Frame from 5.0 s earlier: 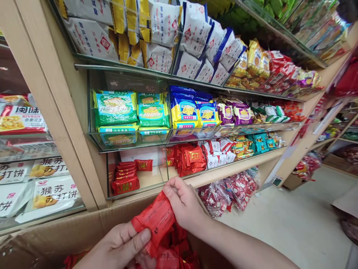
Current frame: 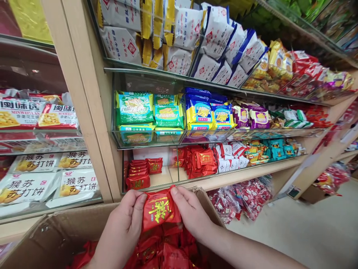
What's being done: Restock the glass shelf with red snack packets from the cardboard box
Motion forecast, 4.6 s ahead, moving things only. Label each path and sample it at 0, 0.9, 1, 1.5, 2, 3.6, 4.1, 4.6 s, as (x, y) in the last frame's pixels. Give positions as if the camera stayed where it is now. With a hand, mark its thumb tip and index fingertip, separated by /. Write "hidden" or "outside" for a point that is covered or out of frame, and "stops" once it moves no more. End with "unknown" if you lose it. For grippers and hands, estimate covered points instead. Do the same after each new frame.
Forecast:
red snack packet with gold lettering: (159, 210) (155, 212) (150, 218) (162, 171) (154, 169) stops
left hand: (149, 198)/(147, 205) (161, 201)/(164, 194) (157, 198)/(157, 193) (151, 195)/(147, 196) (162, 226)/(161, 225) outside outside outside
right hand: (173, 189)/(171, 205) (164, 201)/(161, 200) (153, 232)/(153, 208) (166, 180)/(165, 177) (155, 168)/(157, 165) (157, 169)/(160, 164) unknown

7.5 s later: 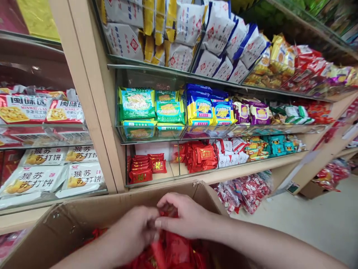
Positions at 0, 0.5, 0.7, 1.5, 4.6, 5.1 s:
red snack packet with gold lettering: (163, 224) (156, 208) (151, 194) (155, 200) (159, 170) (159, 170)
right hand: (158, 232)/(156, 214) (159, 192)/(160, 199) (159, 175)/(160, 189) (167, 178)/(167, 191) (158, 177)/(157, 181) (157, 185)/(163, 188)

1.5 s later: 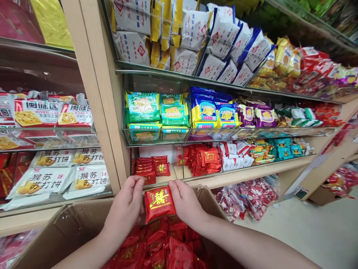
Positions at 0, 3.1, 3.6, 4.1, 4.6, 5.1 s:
red snack packet with gold lettering: (159, 203) (163, 172) stops
red snack packet with gold lettering: hidden hidden (170, 205) (165, 194) (155, 195) (159, 202)
right hand: (172, 181)/(172, 194) (163, 179)/(162, 184) (162, 188)/(168, 190) (172, 173)/(174, 180) (165, 185)/(169, 190) (170, 192)/(173, 189)

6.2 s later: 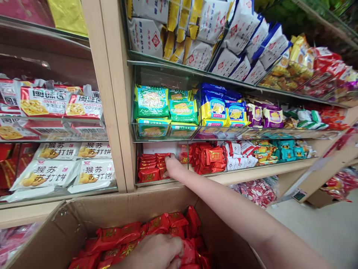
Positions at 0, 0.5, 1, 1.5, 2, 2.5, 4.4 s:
red snack packet with gold lettering: (164, 170) (165, 170) (172, 172) (172, 172) (172, 172) (172, 172) hidden
red snack packet with gold lettering: hidden hidden hidden (171, 216) (169, 197) (173, 202) (166, 173)
right hand: (165, 179)/(166, 163) (166, 178)/(168, 162) (179, 221)/(176, 217) (178, 206)/(178, 199) (181, 175)/(178, 189) (186, 177)/(181, 190) (170, 178)/(169, 166)

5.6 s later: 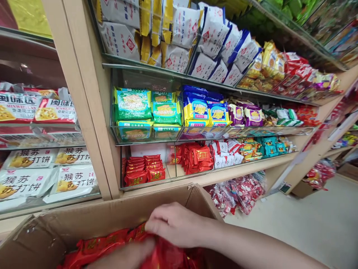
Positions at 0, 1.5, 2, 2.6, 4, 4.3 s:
red snack packet with gold lettering: (158, 250) (150, 220) (149, 208) (153, 174) stops
left hand: (161, 247)/(163, 231) (138, 199)/(137, 213) (131, 198)/(135, 205) (146, 209)/(157, 198) (149, 195)/(145, 180) (149, 195)/(145, 180)
right hand: (145, 226)/(146, 230) (161, 191)/(165, 205) (144, 213)/(144, 203) (162, 173)/(155, 174) (142, 179)/(147, 166) (145, 182)/(152, 171)

